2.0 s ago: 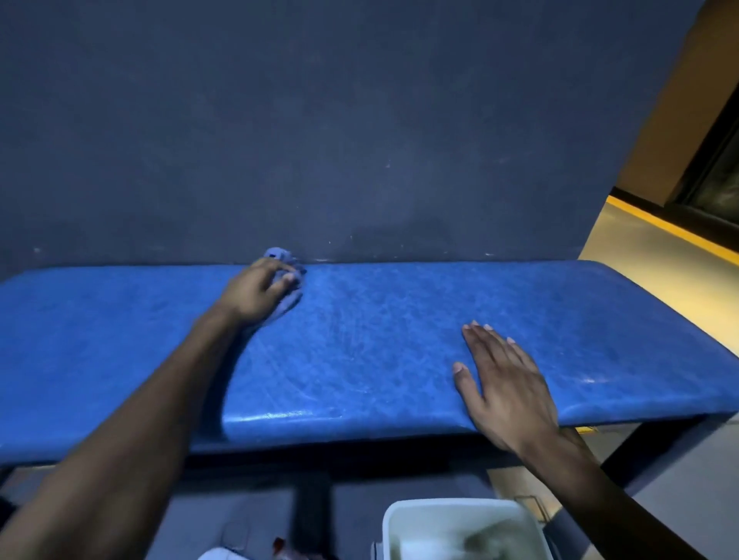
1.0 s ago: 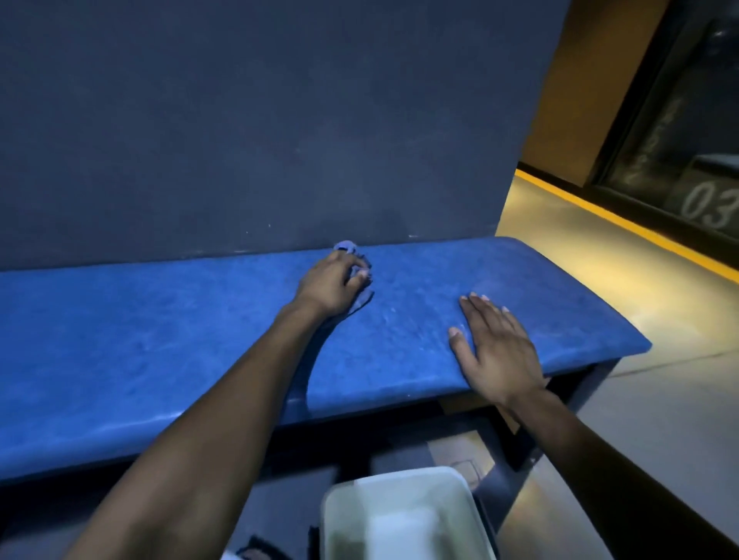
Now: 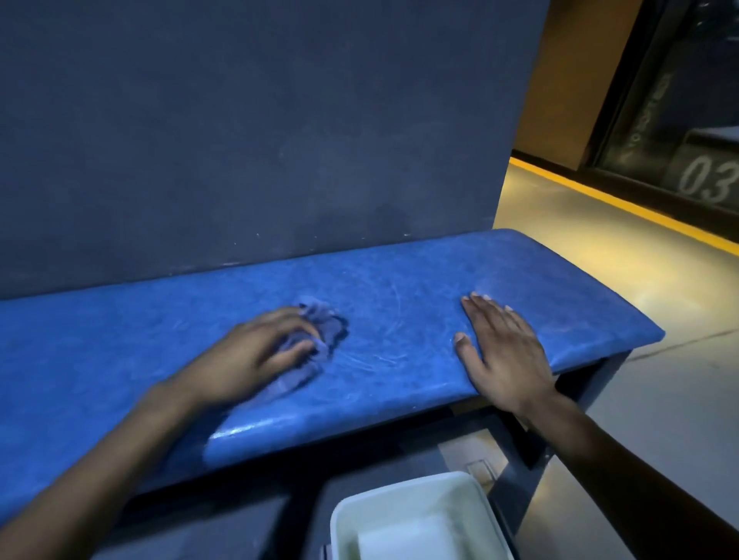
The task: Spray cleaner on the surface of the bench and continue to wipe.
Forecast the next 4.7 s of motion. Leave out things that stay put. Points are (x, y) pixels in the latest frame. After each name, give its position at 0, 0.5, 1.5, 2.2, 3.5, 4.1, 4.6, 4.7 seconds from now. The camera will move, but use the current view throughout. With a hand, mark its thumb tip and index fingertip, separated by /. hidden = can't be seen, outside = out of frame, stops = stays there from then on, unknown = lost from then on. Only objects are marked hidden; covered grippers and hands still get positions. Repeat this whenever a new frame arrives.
blue cleaning cloth: (309, 341) (393, 337) (223, 319) (185, 298) (280, 342) (358, 398) (401, 541) outside
left hand: (312, 348)/(316, 341) (394, 347)/(398, 342) (217, 322)/(220, 317) (185, 303)/(178, 297) (282, 368)/(281, 339) (345, 458)/(357, 427) outside/(416, 532) outside/(393, 545)
right hand: (461, 333)/(469, 301) (460, 334)/(466, 302) (461, 335)/(468, 303) (459, 336)/(467, 305) (461, 335)/(461, 304) (462, 338)/(467, 310) (469, 371)/(469, 332) (468, 371)/(468, 334)

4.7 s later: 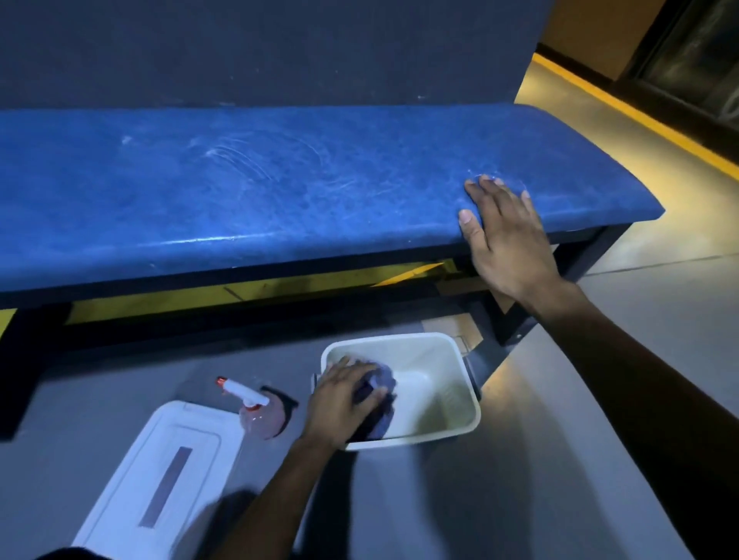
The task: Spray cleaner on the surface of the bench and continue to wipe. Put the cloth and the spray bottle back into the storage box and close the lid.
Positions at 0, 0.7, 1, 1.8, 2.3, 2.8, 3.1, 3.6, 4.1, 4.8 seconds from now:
pink spray bottle with white and orange nozzle: (260, 411) (258, 419) (267, 376) (404, 377) (404, 398) (432, 402) (432, 402) (432, 402) hidden hidden
white box lid with grey handle: (165, 484) (165, 484) (165, 484) (165, 484) (165, 484) (108, 502) (113, 503) (148, 423) (408, 409) (414, 395)
left hand: (382, 388)/(376, 371) (243, 401)/(237, 393) (268, 344)/(267, 338) (271, 360)/(259, 358) unknown
right hand: (469, 214)/(474, 185) (474, 212)/(481, 183) (420, 284)/(429, 233) (386, 410)/(396, 375) (403, 420)/(413, 389) (198, 426)/(213, 397) (198, 415)/(222, 402) (306, 335)/(306, 333) (459, 371)/(469, 363) (454, 369)/(465, 358)

